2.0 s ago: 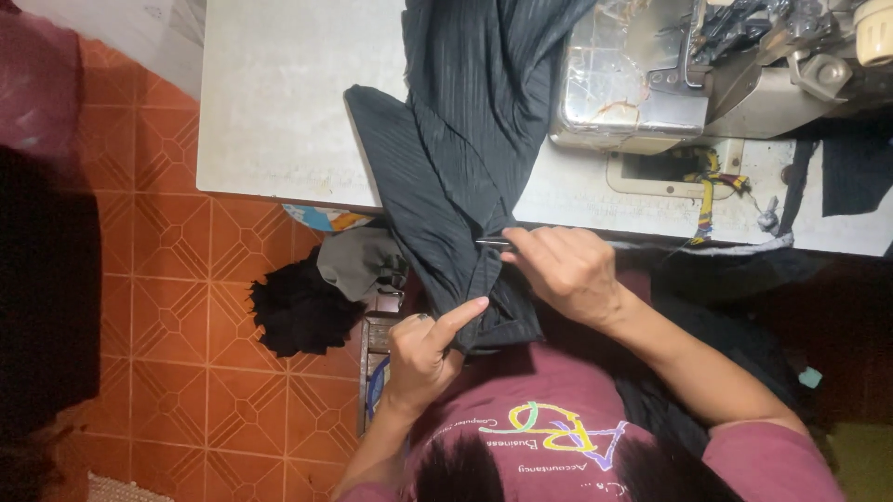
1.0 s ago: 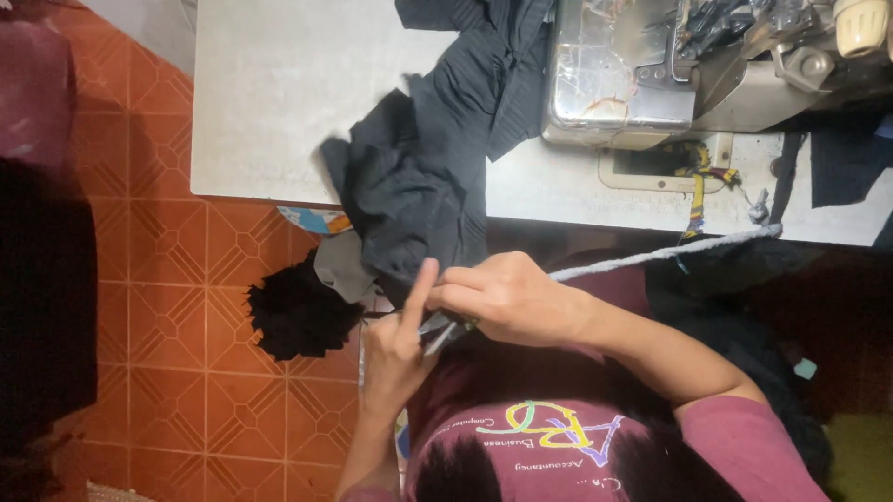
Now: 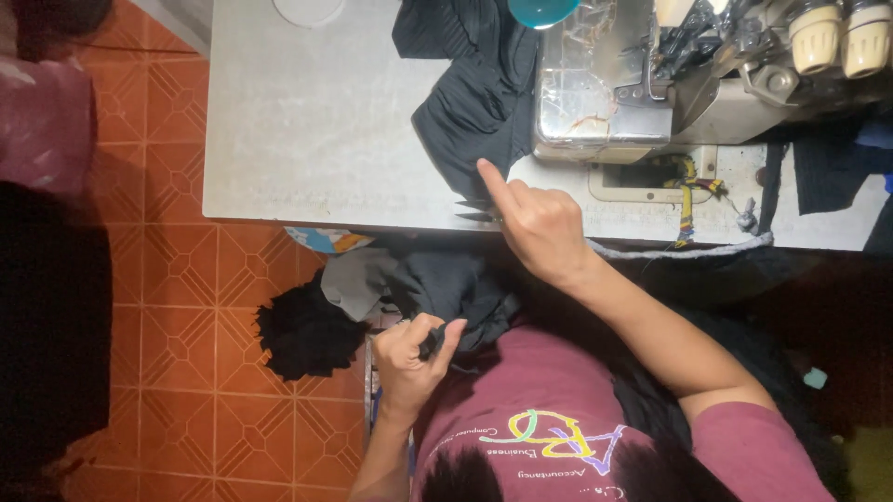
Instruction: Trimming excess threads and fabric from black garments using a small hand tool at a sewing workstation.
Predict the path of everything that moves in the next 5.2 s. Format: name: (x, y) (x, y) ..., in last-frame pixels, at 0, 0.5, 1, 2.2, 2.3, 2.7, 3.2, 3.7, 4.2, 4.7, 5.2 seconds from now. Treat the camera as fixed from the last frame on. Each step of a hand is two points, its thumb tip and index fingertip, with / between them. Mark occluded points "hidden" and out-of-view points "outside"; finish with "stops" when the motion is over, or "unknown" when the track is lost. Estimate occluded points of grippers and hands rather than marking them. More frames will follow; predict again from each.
thread snips with green handle: (483, 212) (484, 352) (493, 258) (498, 253) (504, 244) (500, 250) (455, 308) (501, 234) (481, 237) (471, 277) (496, 242)
black ribbed garment pieces: (453, 272) (465, 179) (455, 196) (455, 197) (452, 199) (448, 198) (439, 183) (434, 200) (435, 195) (437, 189) (452, 200)
left hand: (464, 328)/(442, 341) (482, 333)/(472, 297) (465, 353)/(465, 327) (445, 338)/(433, 358) (441, 340)/(430, 361) (419, 350)/(412, 373) (427, 329)/(405, 288) (447, 320)/(456, 296) (451, 333)/(439, 330) (441, 320)/(430, 283) (458, 336)/(453, 323)
right hand: (514, 197)/(489, 168) (484, 335)/(472, 303) (500, 261)/(500, 243) (494, 258)/(516, 250) (498, 252)/(518, 243) (488, 260)/(504, 246) (478, 275)/(451, 269) (503, 250)/(507, 222) (488, 244)/(493, 227) (496, 254)/(464, 249) (504, 253)/(503, 229)

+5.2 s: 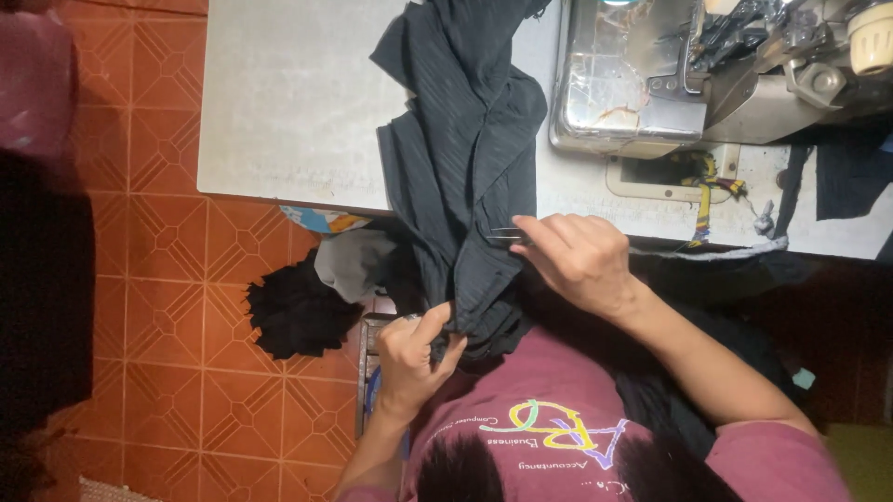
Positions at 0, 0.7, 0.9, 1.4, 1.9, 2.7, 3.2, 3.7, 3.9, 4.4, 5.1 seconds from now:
thread snips with green handle: (508, 234) (463, 271) (455, 221) (505, 292) (482, 226) (493, 319) (468, 185) (517, 209) (497, 216) (485, 186) (502, 317)
black ribbed garment pieces: (463, 188) (462, 172) (457, 155) (458, 167) (453, 178) (462, 175) (444, 211) (434, 204) (439, 204) (439, 204) (444, 191)
left hand: (463, 329)/(458, 316) (445, 305)/(434, 264) (452, 303)/(448, 267) (462, 304)/(459, 282) (465, 319)/(460, 300) (471, 320)/(463, 285) (454, 330)/(454, 300) (448, 344)/(444, 307) (452, 345)/(452, 308) (448, 332)/(439, 330) (465, 334)/(447, 303)
right hand: (516, 246)/(517, 222) (490, 243)/(467, 238) (475, 215)/(451, 188) (502, 302)/(485, 249) (492, 228)/(492, 213) (486, 306)/(471, 295) (481, 181)/(452, 163) (504, 224)/(516, 183) (497, 229)/(505, 205) (510, 177)/(500, 165) (490, 310)/(477, 276)

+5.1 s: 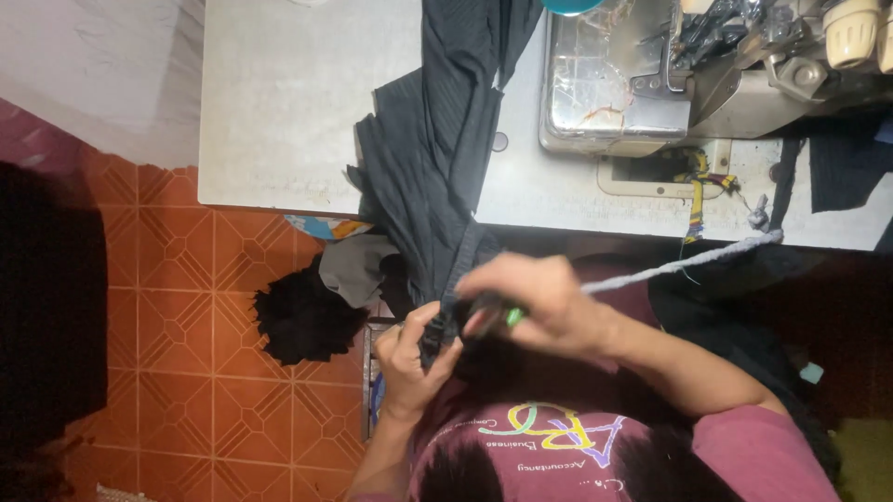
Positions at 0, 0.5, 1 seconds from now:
thread snips with green handle: (493, 318) (481, 219) (474, 221)
right hand: (481, 312)/(467, 278) (493, 222)/(492, 209) (486, 228)/(486, 212)

